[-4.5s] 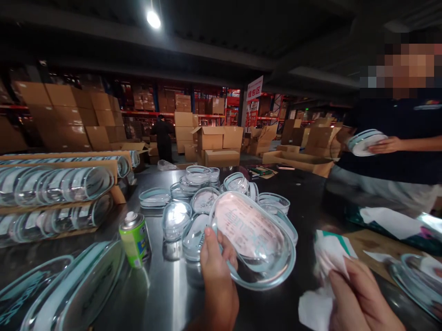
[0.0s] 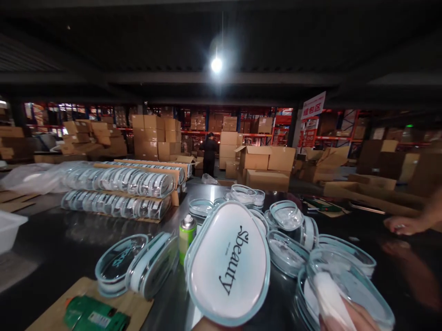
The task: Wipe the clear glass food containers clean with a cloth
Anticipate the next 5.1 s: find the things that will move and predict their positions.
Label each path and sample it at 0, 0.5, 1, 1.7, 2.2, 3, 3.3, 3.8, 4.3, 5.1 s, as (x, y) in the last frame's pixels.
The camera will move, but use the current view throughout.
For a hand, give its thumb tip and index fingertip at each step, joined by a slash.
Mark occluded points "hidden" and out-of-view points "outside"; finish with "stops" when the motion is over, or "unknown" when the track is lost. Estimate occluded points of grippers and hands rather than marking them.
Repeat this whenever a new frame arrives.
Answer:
clear oval container with teal trim: hidden hidden (296, 323) (366, 274) (357, 271) (304, 257) (302, 269) (300, 279) (276, 268) (255, 250)
white wiping cloth: hidden hidden (354, 306) outside outside outside outside outside outside outside

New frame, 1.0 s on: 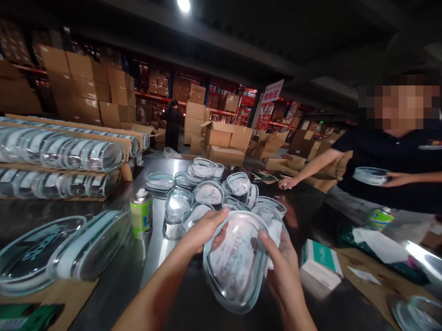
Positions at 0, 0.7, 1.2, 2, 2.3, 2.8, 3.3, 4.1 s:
clear oval container with teal trim: (236, 259) (286, 218) (281, 217) (249, 213) (246, 223) (244, 230) (226, 225) (211, 213)
white wiping cloth: (274, 239) (338, 250) (338, 250) (292, 256) (320, 259) (312, 251) (284, 254) (258, 255)
left hand: (231, 206)/(227, 228) (253, 227)/(249, 233) (247, 219)/(242, 219) (213, 201)/(221, 205) (210, 195)/(218, 202) (215, 196)/(221, 204) (205, 191)/(210, 199) (188, 186)/(190, 196)
right hand: (262, 229)/(270, 217) (324, 223)/(335, 224) (319, 231)/(345, 234) (285, 241)/(306, 241) (316, 244)/(340, 242) (310, 237)/(322, 230) (283, 238)/(287, 229) (256, 252)/(258, 244)

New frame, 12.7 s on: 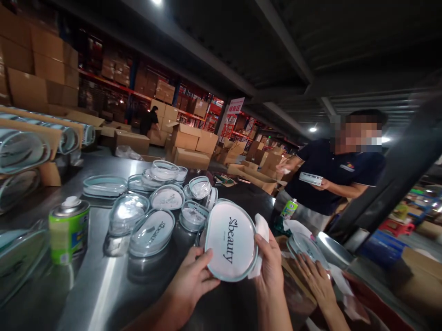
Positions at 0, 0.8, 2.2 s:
clear oval container with teal trim: (231, 241) (227, 236) (221, 239)
white wiping cloth: (260, 239) (246, 259) (238, 270)
left hand: (215, 247)/(209, 253) (211, 244)/(206, 235) (208, 252)/(202, 240)
right hand: (256, 232)/(259, 218) (240, 237)/(246, 223) (233, 246)/(238, 224)

